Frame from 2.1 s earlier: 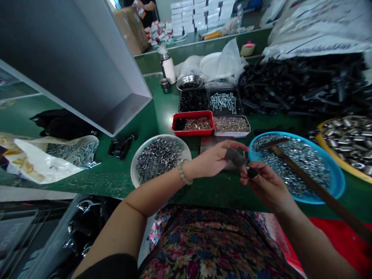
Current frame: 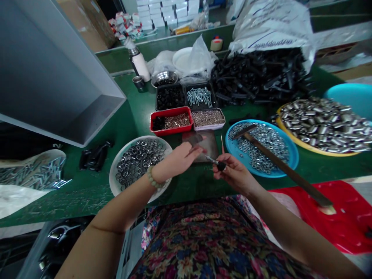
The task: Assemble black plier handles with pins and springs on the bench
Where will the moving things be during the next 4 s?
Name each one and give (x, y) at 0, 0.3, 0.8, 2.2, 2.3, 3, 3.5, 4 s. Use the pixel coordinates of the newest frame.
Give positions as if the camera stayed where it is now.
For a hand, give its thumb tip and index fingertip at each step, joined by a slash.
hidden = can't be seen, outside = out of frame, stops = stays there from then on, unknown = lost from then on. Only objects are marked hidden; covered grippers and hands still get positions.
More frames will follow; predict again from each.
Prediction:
bolt with black knob: (218, 164) (216, 160) (209, 156) (217, 172) (216, 170) hidden hidden hidden
straight black plier handle: hidden hidden (94, 125) (205, 164) (204, 161) (199, 150) stops
left hand: (202, 152)/(210, 152) (158, 141)/(163, 142) (116, 126)/(112, 125) (217, 175)/(209, 159) (213, 169)/(207, 156) (199, 155)/(201, 145) (199, 155)/(197, 139) (198, 155)/(196, 139)
right hand: (222, 166)/(220, 162) (221, 163)/(220, 158) (213, 162)/(211, 157) (219, 172)/(216, 162) (218, 170)/(215, 161) (178, 119)/(178, 119) (197, 130)/(193, 131) (200, 141)/(200, 143)

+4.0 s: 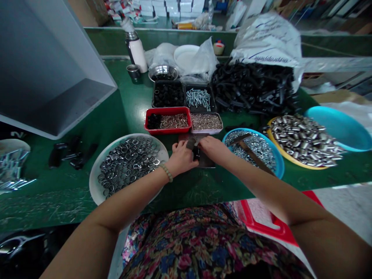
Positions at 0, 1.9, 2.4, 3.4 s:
straight black plier handle: (196, 153) (199, 157) (204, 166) (198, 158)
left hand: (196, 160)/(194, 143) (203, 147)/(202, 141) (209, 154)/(205, 151) (211, 158)/(195, 142)
right hand: (199, 145)/(198, 147) (285, 135)/(280, 132) outside (287, 132)/(284, 131)

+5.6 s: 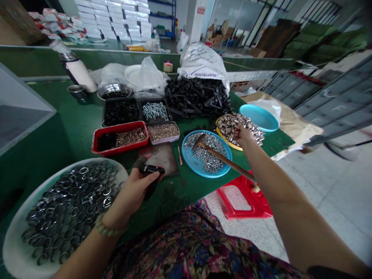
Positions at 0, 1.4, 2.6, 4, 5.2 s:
straight black plier handle: (152, 174) (132, 158) (151, 185) (146, 170) (154, 168)
curved black plier handle: hidden hidden (178, 169) (152, 156) (158, 155)
shiny metal sleeve: hidden (139, 153) (151, 158) (161, 161) (162, 160)
left hand: (161, 171)/(150, 156) (138, 156)/(136, 156) (152, 160)/(151, 164) (134, 145)/(136, 146) (151, 158)/(152, 154)

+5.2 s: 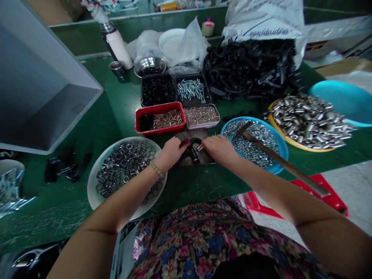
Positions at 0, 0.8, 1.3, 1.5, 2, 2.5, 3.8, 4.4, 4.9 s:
wooden-handled hammer: (274, 157) (239, 140) (206, 142) (223, 138) hidden hidden (247, 136) (223, 139) (219, 138)
straight black plier handle: (191, 155) (193, 157) (191, 154) (192, 155) (187, 149) (186, 155) (186, 151) (185, 150) (183, 149)
curved black plier handle: (195, 142) (196, 142) (194, 142) (195, 142) (199, 158) (199, 157) (199, 159) (201, 158) (200, 157)
shiny metal sleeve: (199, 148) (200, 147) (200, 147) (200, 147) (200, 143) (193, 142) (194, 143) (194, 143) (192, 141)
left hand: (188, 144)/(189, 141) (191, 149)/(190, 149) (187, 156)/(187, 140) (187, 157)/(189, 146) (189, 152)/(186, 155) (197, 110)/(196, 111) (191, 156)/(189, 156) (192, 159)/(191, 158) (192, 160)/(191, 160)
right hand: (203, 146)/(203, 145) (237, 145)/(233, 137) (208, 149)/(201, 140) (222, 145)/(217, 135) (206, 117)/(206, 115) (202, 121)/(200, 121) (246, 140)/(247, 134) (222, 149)/(216, 136) (219, 147)/(214, 136)

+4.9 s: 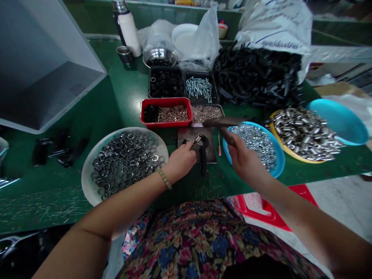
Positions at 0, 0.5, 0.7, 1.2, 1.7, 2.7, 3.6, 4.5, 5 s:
wooden-handled hammer: (228, 138) (233, 144) (242, 143) (236, 148) (234, 150) (216, 150) (266, 165) stops
straight black plier handle: (187, 146) (191, 154) (191, 154) (191, 154) (191, 154) (188, 158) (191, 155) (216, 154) hidden
curved black plier handle: (203, 156) (205, 157) (205, 157) (205, 157) (205, 157) (204, 160) (205, 148) (223, 147) hidden
shiny metal sleeve: (198, 139) (199, 141) (199, 141) hidden hidden (198, 142) (198, 139) (207, 137) hidden
left hand: (195, 158)/(194, 158) (203, 112)/(202, 113) (205, 111)/(204, 111) (204, 134)/(204, 132) (202, 146)/(197, 147) (187, 168)/(191, 159) (156, 112)/(157, 113) (190, 158)/(191, 150) unknown
right hand: (226, 148)/(221, 137) (232, 155)/(227, 139) (244, 152)/(241, 138) (240, 157)/(236, 145) (239, 159)/(234, 149) (227, 163)/(220, 146) (203, 156)/(209, 157) (221, 155)/(217, 147) (194, 113)/(194, 113)

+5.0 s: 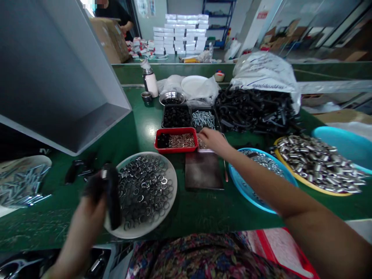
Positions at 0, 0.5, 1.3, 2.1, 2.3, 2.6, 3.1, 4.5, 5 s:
bolt with black knob: hidden hidden (205, 151) (199, 184) (194, 189) (204, 185) (230, 184) (248, 191) (236, 183)
right hand: (199, 140)/(199, 140) (209, 128)/(210, 127) (205, 154)/(205, 152) (200, 184)/(202, 177) (200, 190)/(197, 188) (207, 192)/(204, 188) (240, 197)/(232, 186) (252, 195)/(247, 189) (240, 189)/(239, 183)

